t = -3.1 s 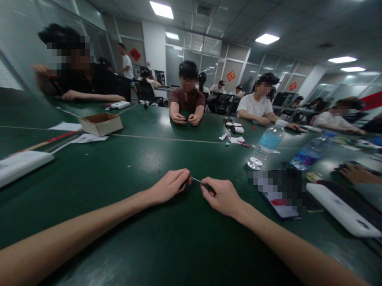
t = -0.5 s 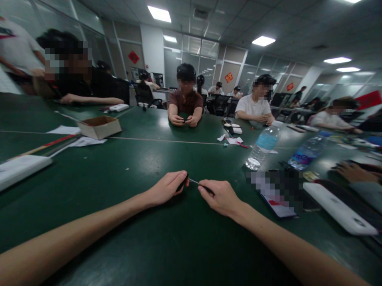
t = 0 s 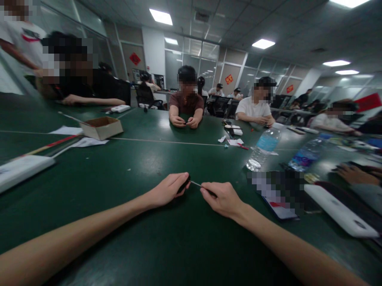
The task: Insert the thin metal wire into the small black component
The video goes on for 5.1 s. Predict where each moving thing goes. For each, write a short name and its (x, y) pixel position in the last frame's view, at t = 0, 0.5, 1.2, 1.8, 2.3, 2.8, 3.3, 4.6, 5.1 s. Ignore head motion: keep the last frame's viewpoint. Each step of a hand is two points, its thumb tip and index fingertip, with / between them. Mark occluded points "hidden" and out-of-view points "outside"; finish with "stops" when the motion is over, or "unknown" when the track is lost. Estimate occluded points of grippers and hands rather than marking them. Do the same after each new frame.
small black-handled screwdriver: (204, 188) (199, 199) (203, 186) (203, 186) (204, 188) (204, 192) (203, 192) (202, 189) (203, 188)
right hand: (204, 191)/(200, 190) (202, 199)/(200, 200) (203, 188)/(202, 189) (204, 188)/(202, 189) (202, 190)/(202, 192) (200, 194)/(202, 194) (201, 194)/(201, 194) (201, 192)/(202, 192) (202, 190)/(202, 190)

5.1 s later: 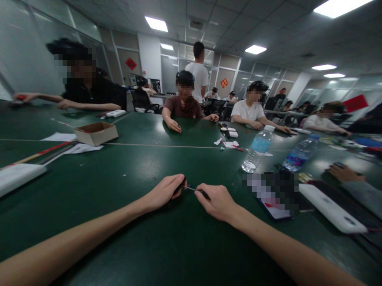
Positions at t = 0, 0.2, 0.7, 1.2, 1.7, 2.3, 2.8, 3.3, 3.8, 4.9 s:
left hand: (184, 175)/(187, 189) (184, 174)/(187, 189) (183, 175)/(187, 189) (185, 179)/(186, 190) (193, 194)/(190, 194) (193, 194)/(190, 194) (193, 194)/(190, 194) (193, 194)/(191, 194) (189, 183)/(188, 191) (182, 175)/(187, 188)

